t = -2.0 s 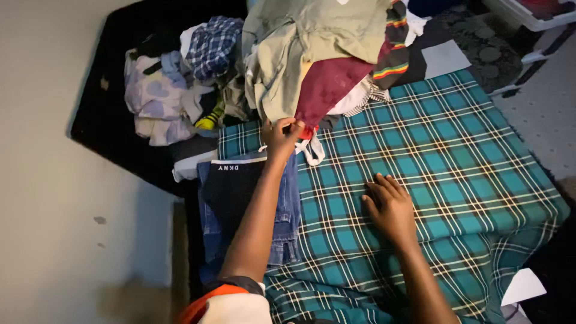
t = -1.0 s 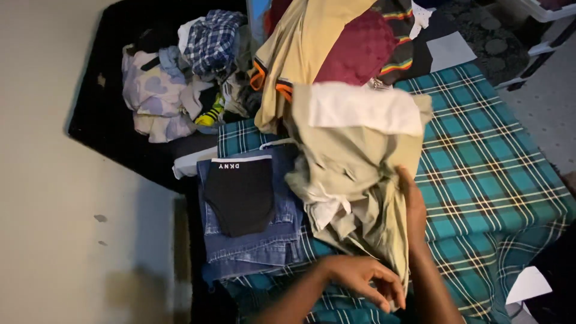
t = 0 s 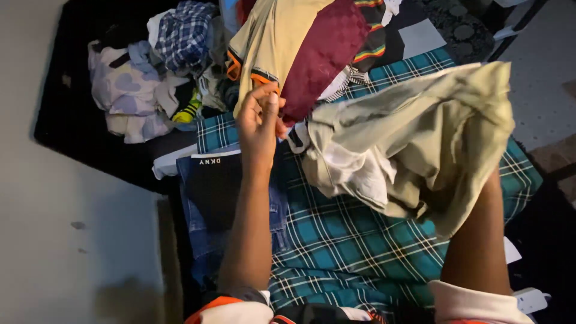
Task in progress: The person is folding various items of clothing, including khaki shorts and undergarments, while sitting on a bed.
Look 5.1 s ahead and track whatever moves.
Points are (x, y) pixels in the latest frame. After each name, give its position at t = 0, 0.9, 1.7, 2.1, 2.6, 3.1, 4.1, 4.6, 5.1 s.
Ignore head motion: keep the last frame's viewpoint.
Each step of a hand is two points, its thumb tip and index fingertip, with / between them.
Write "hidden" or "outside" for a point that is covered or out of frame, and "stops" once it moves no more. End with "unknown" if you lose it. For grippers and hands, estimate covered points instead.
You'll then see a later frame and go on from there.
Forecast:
khaki shorts: (414, 144) (389, 147) (396, 177) (401, 179) (409, 189) (431, 97) (370, 163) (380, 176) (395, 193)
left hand: (276, 97)/(279, 90) (309, 166)/(312, 164) (350, 213)/(349, 211) (308, 175)/(307, 166) (312, 174)/(297, 153) (332, 115)/(309, 90) (386, 220)/(388, 212) (410, 237)/(408, 227) (446, 302)/(435, 288)
right hand: (455, 119)/(465, 97) (514, 114)/(518, 102) (383, 210)/(377, 189) (382, 234)/(389, 184) (530, 212)/(526, 207) (526, 129)/(537, 115) (453, 229)/(460, 217) (395, 235)/(399, 226) (390, 229)/(392, 217)

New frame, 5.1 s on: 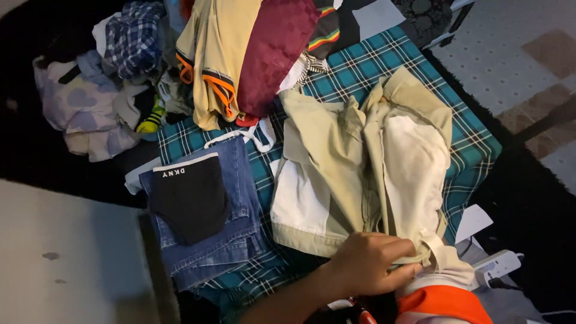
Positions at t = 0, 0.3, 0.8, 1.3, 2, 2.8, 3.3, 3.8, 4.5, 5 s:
khaki shorts: (364, 171) (359, 163) (372, 147) (381, 137) (376, 160) (380, 161) (347, 126) (322, 125) (353, 116) (388, 107)
left hand: (415, 272)/(405, 259) (401, 222)/(393, 213) (312, 73)/(301, 80) (377, 151)/(382, 107) (341, 196)/(344, 190) (301, 160)/(295, 150) (277, 140)/(265, 118) (262, 148)/(231, 134) (407, 233)/(411, 198) (312, 132)/(318, 112)
right hand: (366, 206)/(368, 194) (364, 203)/(362, 190) (489, 175)/(473, 151) (344, 179)/(336, 166) (349, 199)/(344, 184) (362, 181)/(356, 160) (433, 143)/(462, 92) (403, 115)/(410, 74) (386, 150)/outside (457, 100)/(484, 24)

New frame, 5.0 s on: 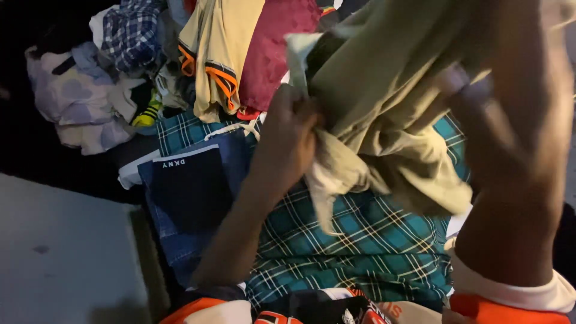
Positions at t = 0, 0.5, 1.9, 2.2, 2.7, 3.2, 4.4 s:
khaki shorts: (387, 103) (349, 120) (323, 154) (320, 156) (353, 192) (354, 203) (334, 206)
left hand: (311, 129)/(318, 109) (231, 94)/(232, 82) (233, 144)/(251, 140) (241, 157)/(253, 149) (209, 198)/(230, 176) (241, 199)/(252, 186) (240, 173)/(247, 168)
right hand: (453, 97)/(480, 25) (417, 84)/(446, 28) (385, 182)/(382, 186) (367, 176)/(375, 175) (476, 227)/(469, 224) (491, 287)/(476, 272) (372, 157)/(370, 153)

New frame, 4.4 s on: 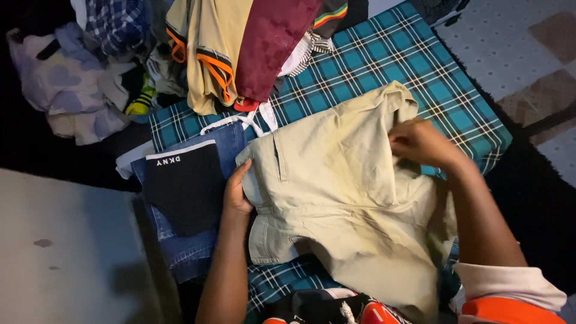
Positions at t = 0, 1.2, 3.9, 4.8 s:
khaki shorts: (347, 198) (354, 191) (374, 175) (343, 175)
left hand: (247, 162)/(255, 156) (248, 162)/(257, 157) (210, 215)/(233, 195) (254, 111)/(250, 100)
right hand: (391, 148)/(388, 143) (410, 82)/(415, 76) (561, 277)/(540, 262) (457, 92)/(463, 84)

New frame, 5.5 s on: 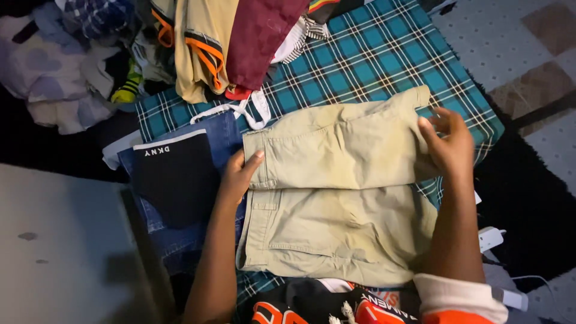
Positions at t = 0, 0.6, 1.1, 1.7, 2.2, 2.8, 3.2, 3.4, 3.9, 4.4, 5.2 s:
khaki shorts: (337, 187) (347, 191) (369, 202) (339, 164) (337, 164) (342, 165) (339, 168) (341, 167) (343, 166) (341, 164) (347, 170)
left hand: (261, 154)/(264, 149) (247, 162)/(251, 159) (222, 156)/(228, 154) (252, 92)/(249, 95) (264, 111)/(250, 101) (261, 110)/(250, 104) (260, 111)/(250, 104) (259, 111)/(249, 104) (254, 109)/(244, 113) (255, 106)/(253, 107) (262, 108)/(260, 105)
right hand: (422, 119)/(437, 112) (467, 130)/(484, 107) (542, 84)/(540, 80) (421, 79)/(424, 75) (423, 111)/(419, 97) (427, 98)/(417, 85) (418, 127)/(410, 111) (428, 100)/(422, 100) (436, 127)/(440, 131) (412, 100)/(426, 103) (425, 92)/(429, 73)

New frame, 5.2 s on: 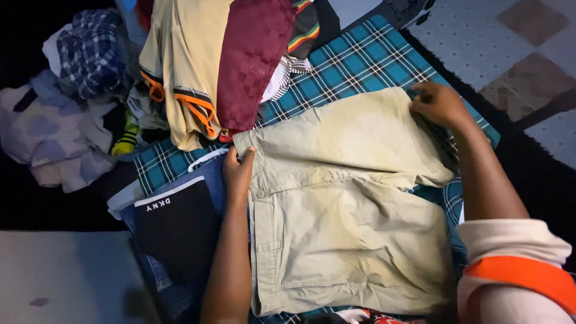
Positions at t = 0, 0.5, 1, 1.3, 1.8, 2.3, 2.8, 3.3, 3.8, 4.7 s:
left hand: (253, 149)/(250, 145) (251, 146)/(250, 143) (252, 146)/(250, 146) (252, 147)/(252, 145) (251, 145)/(253, 148) (249, 145)/(244, 139) (252, 152)/(235, 138) (312, 136)/(306, 111) (308, 135)/(292, 111) (311, 134)/(296, 111)
right hand: (413, 108)/(414, 89) (394, 93)/(396, 86) (396, 60)/(400, 65) (385, 74)/(402, 73) (379, 83)/(395, 78) (354, 83)/(372, 60) (330, 115)/(349, 83) (321, 132)/(330, 101) (392, 71)/(394, 59) (392, 63)/(392, 67)

